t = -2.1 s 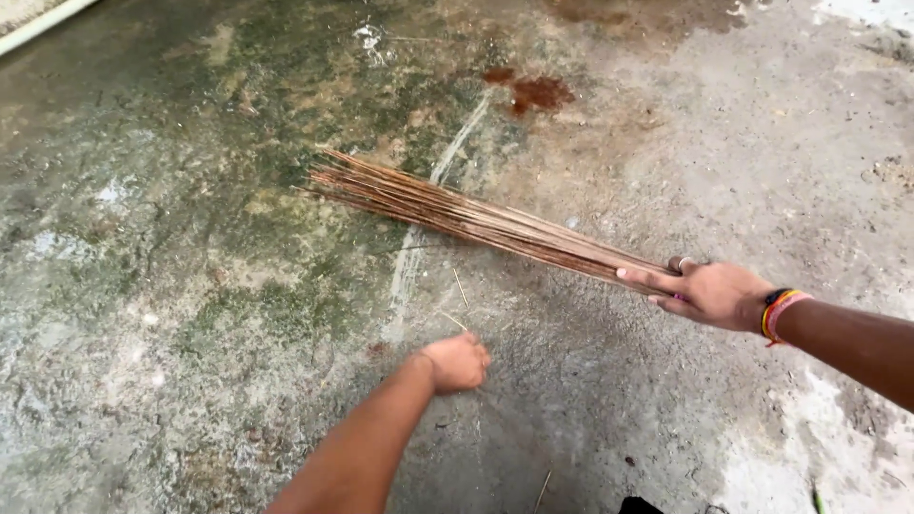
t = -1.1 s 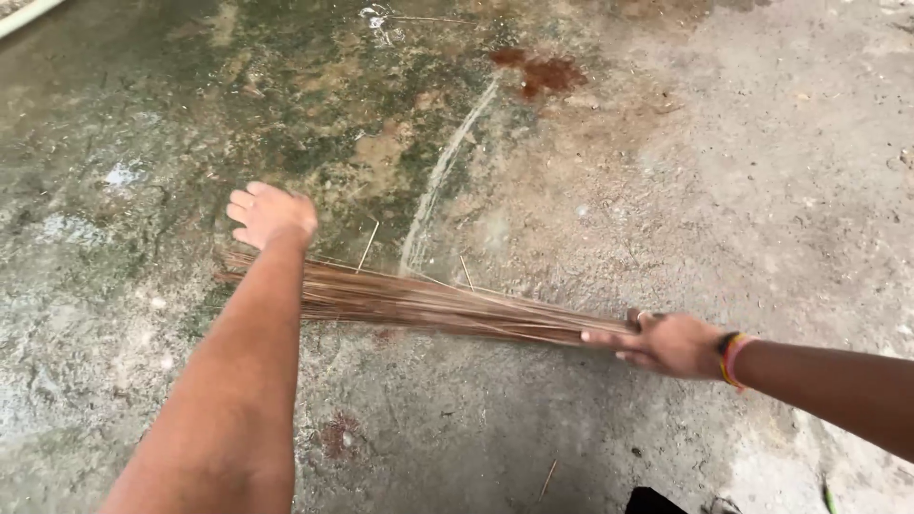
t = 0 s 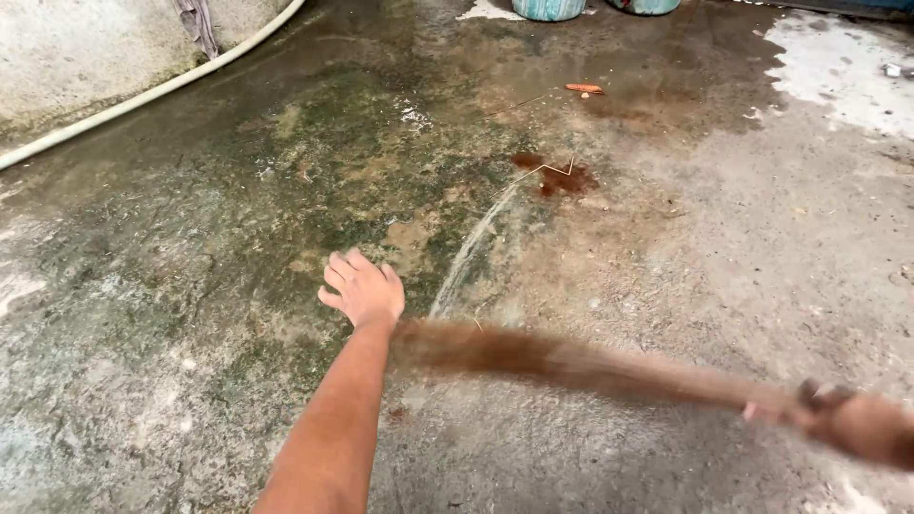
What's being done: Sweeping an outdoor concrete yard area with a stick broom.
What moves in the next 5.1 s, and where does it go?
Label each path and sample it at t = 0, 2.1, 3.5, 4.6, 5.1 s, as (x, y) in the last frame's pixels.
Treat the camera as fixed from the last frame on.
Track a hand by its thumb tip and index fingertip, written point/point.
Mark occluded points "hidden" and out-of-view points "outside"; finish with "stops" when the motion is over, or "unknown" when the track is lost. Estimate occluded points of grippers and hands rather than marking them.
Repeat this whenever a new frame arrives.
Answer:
stick broom with pink handle: (628, 376) (583, 266) (400, 209) (594, 115) (385, 131)
left hand: (385, 271)/(352, 256) (521, 178)/(499, 169) (389, 160)/(369, 161) (432, 97)/(416, 98) (360, 79)/(344, 79)
right hand: (812, 412)/(766, 422) (686, 332)/(670, 310) (479, 219)/(501, 238) (584, 155)/(596, 125) (435, 194)/(429, 163)

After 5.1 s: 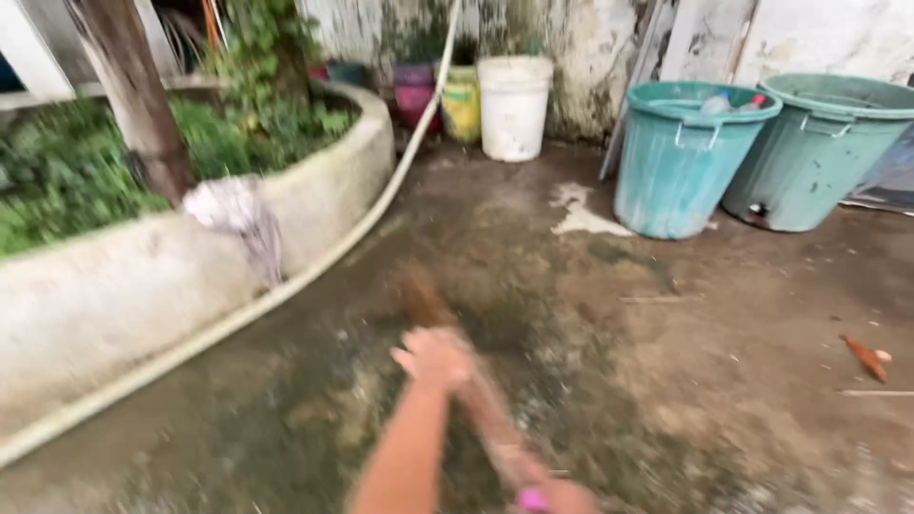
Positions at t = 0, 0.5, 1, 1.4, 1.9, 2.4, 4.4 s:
stick broom with pink handle: (481, 400) (489, 368) (495, 342) (437, 363) (589, 341) (534, 406) hidden
left hand: (459, 344)/(433, 334) (368, 378)/(341, 375) (392, 366)/(371, 365) (426, 350)/(405, 341) (474, 355)/(450, 340) (552, 369)/(528, 349) (739, 420)/(708, 398)

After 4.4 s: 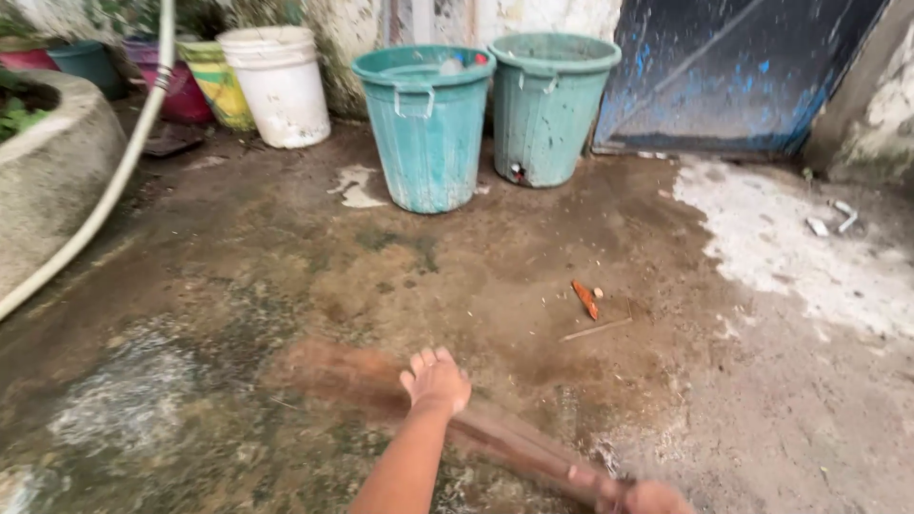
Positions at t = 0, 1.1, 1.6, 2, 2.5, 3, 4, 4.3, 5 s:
stick broom with pink handle: hidden (642, 333) (409, 418) (389, 376) (371, 337) (369, 347) (521, 336) (584, 313) (493, 412)
left hand: (459, 374)/(438, 360) (486, 382)/(467, 368) (403, 362)/(382, 352) (272, 363)/(247, 354) (305, 364)/(284, 355) (322, 360)/(300, 350) (421, 347)/(402, 338) (442, 357)/(422, 348) (465, 358)/(445, 349)

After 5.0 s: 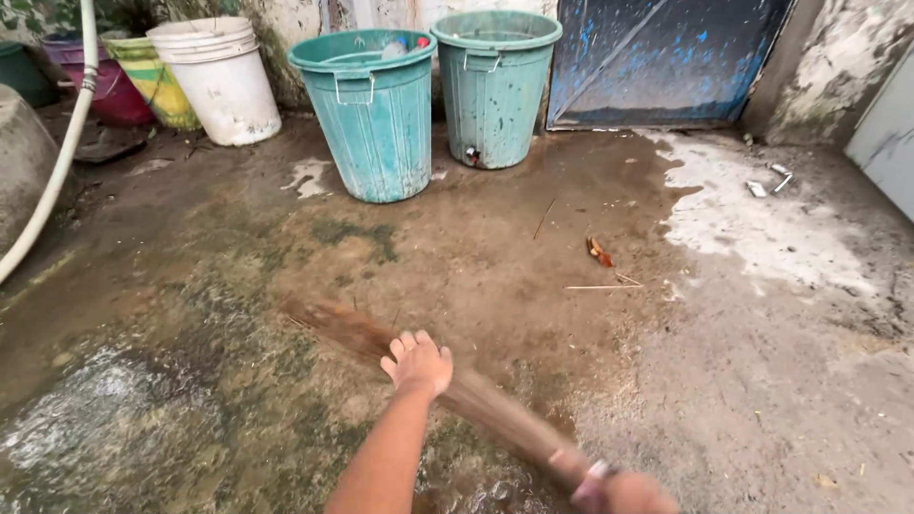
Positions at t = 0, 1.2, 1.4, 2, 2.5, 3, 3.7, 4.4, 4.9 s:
stick broom with pink handle: (478, 403) hidden hidden (684, 312) (653, 326) (480, 382) (602, 272) (553, 342) (680, 299)
left hand: (444, 351)/(423, 343) (466, 348)/(446, 338) (448, 355)/(428, 347) (492, 362)/(469, 350) (501, 360)/(479, 346) (466, 361)/(446, 353) (459, 381)/(439, 370) (469, 376)/(449, 363) (487, 360)/(468, 346)

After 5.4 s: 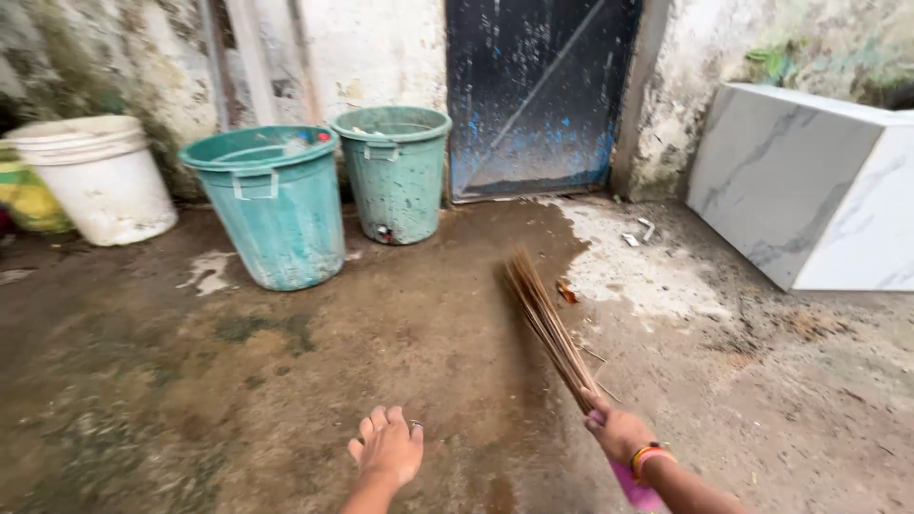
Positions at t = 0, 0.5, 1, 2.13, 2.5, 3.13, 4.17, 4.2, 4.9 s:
stick broom with pink handle: (571, 368) (579, 393) outside hidden hidden hidden hidden hidden outside
left hand: (415, 431)/(395, 414) (419, 446)/(399, 429) (513, 352)/(494, 313) unknown
right hand: (584, 418)/(585, 390) (587, 437)/(595, 399) outside unknown

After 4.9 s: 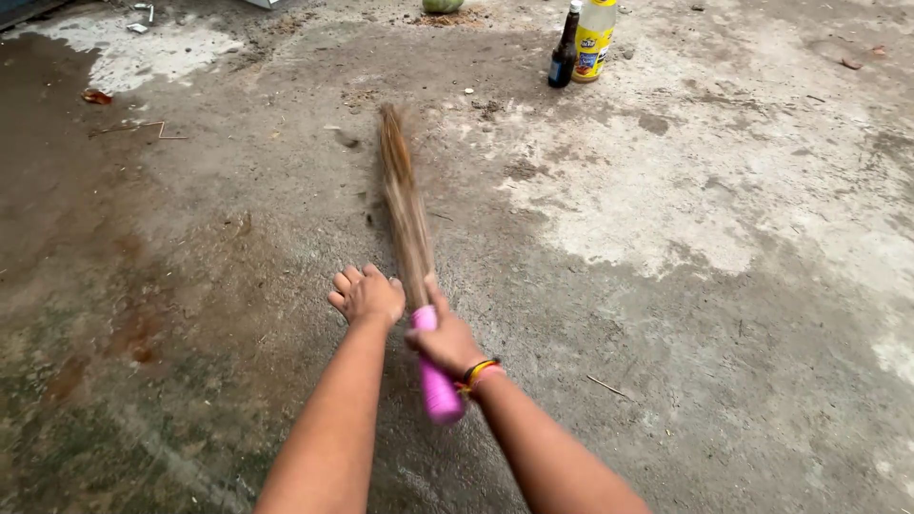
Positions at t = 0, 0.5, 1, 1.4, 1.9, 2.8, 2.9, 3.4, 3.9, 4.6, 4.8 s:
stick broom with pink handle: (414, 260) (656, 293) (402, 238) (531, 220) (528, 186) (485, 328) (420, 325) (475, 220) (366, 223) (391, 253) (301, 240)
left hand: (397, 283)/(372, 277) (409, 283)/(380, 270) (376, 250)/(345, 242) (384, 258)/(357, 254) (386, 264)/(359, 262) (378, 303)/(355, 292) (364, 306)/(343, 288) (360, 285)/(334, 278) (363, 271)/(331, 261) (361, 223)/(331, 210) (352, 212)/(326, 210)
right hand: (415, 343)/(440, 278) (614, 372)/(660, 320) (396, 305)/(421, 255) (499, 278)/(532, 235) (520, 250)/(536, 199) (393, 440)/(426, 381) (378, 428)/(412, 369) (450, 291)/(480, 244) (393, 283)/(392, 230) (403, 321)/(417, 269) (360, 310)/(368, 267)

